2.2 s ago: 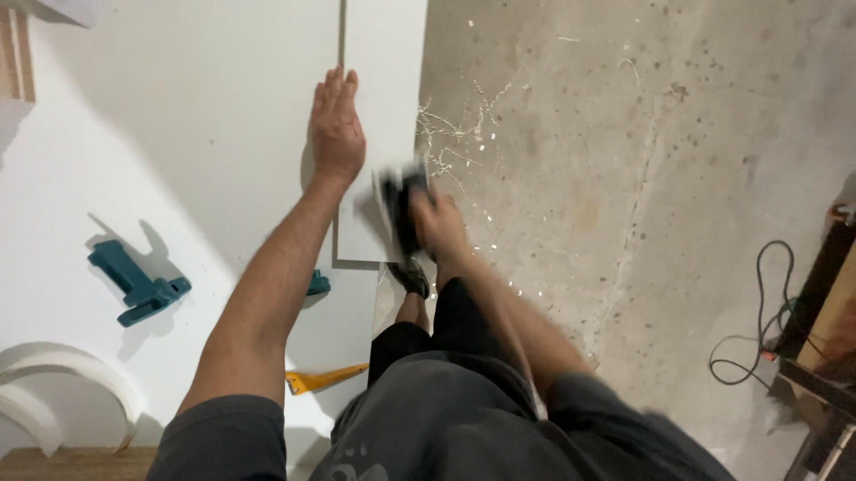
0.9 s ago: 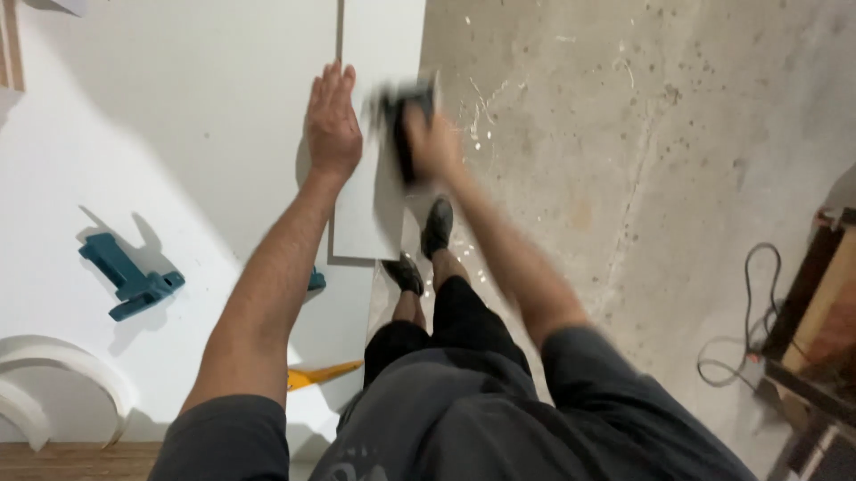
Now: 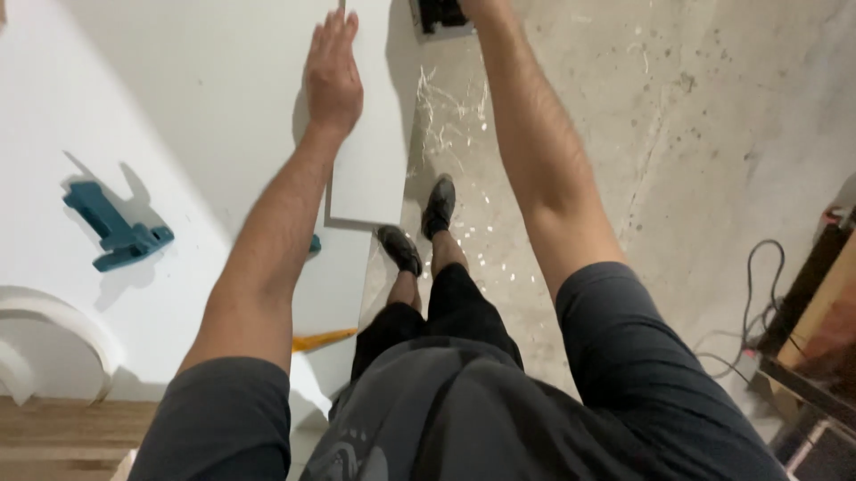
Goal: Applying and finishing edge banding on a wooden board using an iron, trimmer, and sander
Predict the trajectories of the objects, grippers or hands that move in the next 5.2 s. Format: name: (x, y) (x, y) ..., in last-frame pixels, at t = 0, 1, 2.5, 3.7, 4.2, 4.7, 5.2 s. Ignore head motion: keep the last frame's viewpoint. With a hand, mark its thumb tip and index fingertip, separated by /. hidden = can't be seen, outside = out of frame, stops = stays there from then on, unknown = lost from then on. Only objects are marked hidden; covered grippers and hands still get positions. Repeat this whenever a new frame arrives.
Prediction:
long white board: (372, 87) (372, 87) (347, 64) (345, 68) (85, 108) outside outside
black hand sander: (441, 13) (319, 289) stops
left hand: (340, 45)/(351, 10) (348, 46)/(351, 18) (329, 200)/(313, 200) (323, 184)/(312, 182) (119, 107)/(109, 114) outside outside
right hand: outside (404, 155)/(408, 152) outside outside outside outside outside

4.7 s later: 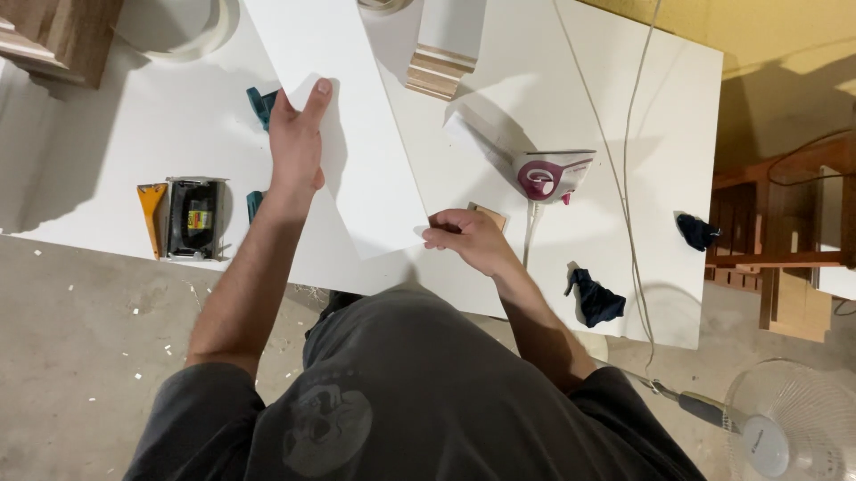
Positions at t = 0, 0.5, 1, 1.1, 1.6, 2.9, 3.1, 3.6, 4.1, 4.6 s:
long white board: (334, 107) (333, 104) (338, 117) (365, 117) (411, 246) (385, 270) stops
black hand sander: (194, 219) (194, 219) (194, 219) (194, 219) (194, 219) (194, 219) (177, 229) (274, 309) (357, 303) (331, 294)
left hand: (324, 79)/(321, 87) (323, 76)/(312, 99) (340, 107)/(321, 97) (375, 132)/(349, 119) (414, 240)/(426, 211) (384, 273)/(409, 260) (382, 268)/(407, 254) (386, 268)/(407, 256) stops
right hand: (425, 232)/(427, 235) (428, 212)/(425, 222) (405, 235)/(406, 218) (399, 228)/(404, 218) (445, 260)/(443, 265) (213, 249)/(216, 240) (155, 215)/(175, 205) (277, 309)/(271, 313) (358, 310)/(356, 307) (329, 298)/(320, 302)

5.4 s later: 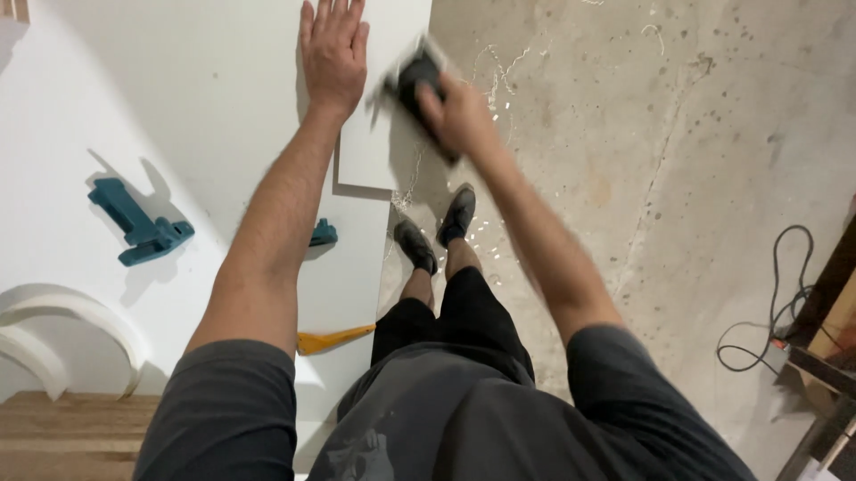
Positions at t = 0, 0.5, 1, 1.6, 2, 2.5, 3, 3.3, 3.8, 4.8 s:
long white board: (385, 60) (385, 60) (385, 60) (385, 60) (385, 60) (395, 35) outside outside outside outside
black hand sander: (423, 100) (338, 299) (334, 284) stops
left hand: (364, 25)/outside (366, 27)/outside (362, 28)/outside (364, 29)/outside (371, 25)/outside (375, 26)/outside outside outside (191, 62)/(211, 101) (182, 16)/(113, 58)
right hand: (420, 106)/(428, 108) (304, 303)/(326, 303) (399, 169)/(406, 180) (406, 149)/(412, 143) outside outside outside outside outside outside/(120, 72)

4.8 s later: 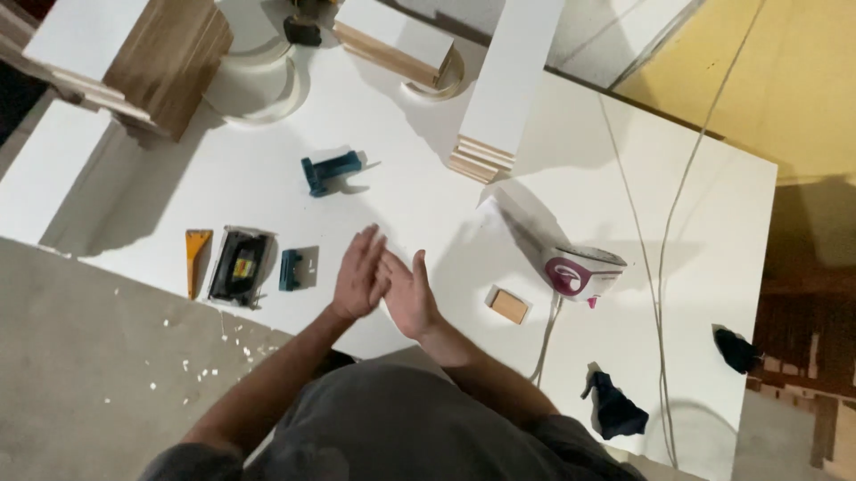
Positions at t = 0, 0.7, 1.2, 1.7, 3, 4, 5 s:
black hand sander: (239, 266) (239, 266) (234, 253) (183, 213) stops
yellow scraper: (195, 257) (195, 257) (195, 240) (142, 207) stops
small teal edge trimmer: (289, 269) (289, 269) (279, 264) (205, 219) stops
large teal end cutter: (329, 171) (329, 171) (329, 171) (316, 164) hidden hidden (244, 163)
stack of short white boards: (395, 37) (395, 37) (395, 37) (395, 37) (395, 37) (390, 31) (348, 161)
bunch of curled edge banding strips: (439, 88) (439, 88) (439, 88) (439, 88) (433, 74) (394, 160) (394, 160)
left hand: (385, 274)/(379, 231) (341, 312)/(320, 260) (234, 275)/(218, 237) (183, 228)/(155, 202) (341, 104)/(338, 100) (342, 9)/(332, 28) (288, 164)/(282, 173)
right hand: (421, 250)/(368, 238) (322, 254)/(281, 268) (253, 284)/(262, 248) (274, 185)/(301, 165) (413, 104)/(420, 102) (434, 43)/(448, 66) (401, 160)/(410, 174)

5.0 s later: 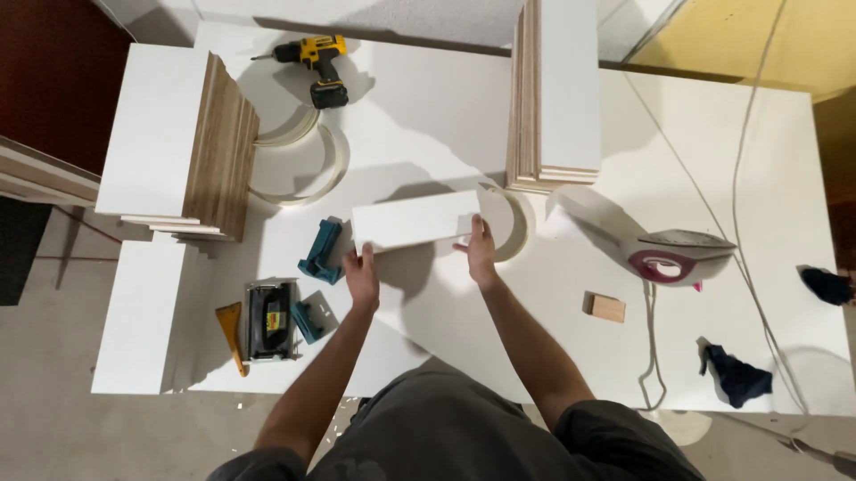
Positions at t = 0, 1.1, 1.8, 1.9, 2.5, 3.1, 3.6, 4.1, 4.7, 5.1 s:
stack of short white boards: (416, 220) (459, 302) (463, 307) (463, 307) (463, 307) (463, 307) (457, 308) (454, 304) (433, 262) (436, 263)
bunch of curled edge banding strips: (516, 224) (515, 239) (428, 257) (416, 254) (334, 240) (351, 286) (408, 232) stops
curled white edge banding strip: hidden hidden hidden hidden (401, 174) (413, 98) stops
left hand: (366, 244)/(358, 252) (410, 340)/(391, 342) (427, 256)/(433, 263) (418, 257)/(420, 267) (359, 255)/(355, 261) (359, 312)/(356, 304) (418, 242)/(421, 236) (408, 326)/(390, 328) (390, 283)/(371, 280) (447, 335)/(403, 309)
right hand: (477, 208)/(479, 215) (513, 248)/(531, 237) (440, 269)/(439, 262) (430, 275)/(430, 262) (401, 206)/(406, 203) (386, 154)/(385, 146) (515, 291)/(532, 281) (507, 294)/(513, 291) (495, 256)/(500, 241) (512, 303)/(522, 259)

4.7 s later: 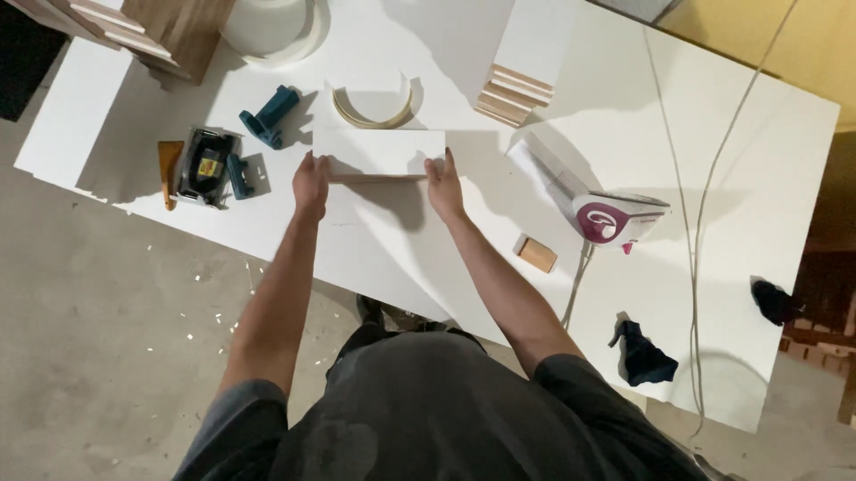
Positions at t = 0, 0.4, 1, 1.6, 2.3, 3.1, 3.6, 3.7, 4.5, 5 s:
short white board: hidden (389, 187) (398, 220) (402, 231) stops
white edge banding strip: hidden hidden hidden hidden hidden hidden (411, 224) (430, 261) (402, 227) (401, 231)
left hand: (322, 153)/(309, 150) (349, 202)/(316, 167) (344, 235)/(336, 230) (349, 246)/(339, 223) (367, 120)/(360, 117) (356, 105)/(355, 108) (389, 228)/(392, 221) (393, 273)/(396, 265) (345, 236)/(341, 232) (340, 236)/(335, 232)
right hand: (431, 153)/(447, 148) (426, 195)/(452, 157) (447, 221)/(453, 212) (458, 244)/(469, 232) (446, 249)/(459, 256) (447, 246)/(457, 257) (519, 238)/(484, 229) (493, 249)/(473, 229) (464, 222)/(467, 224) (464, 227)/(467, 222)

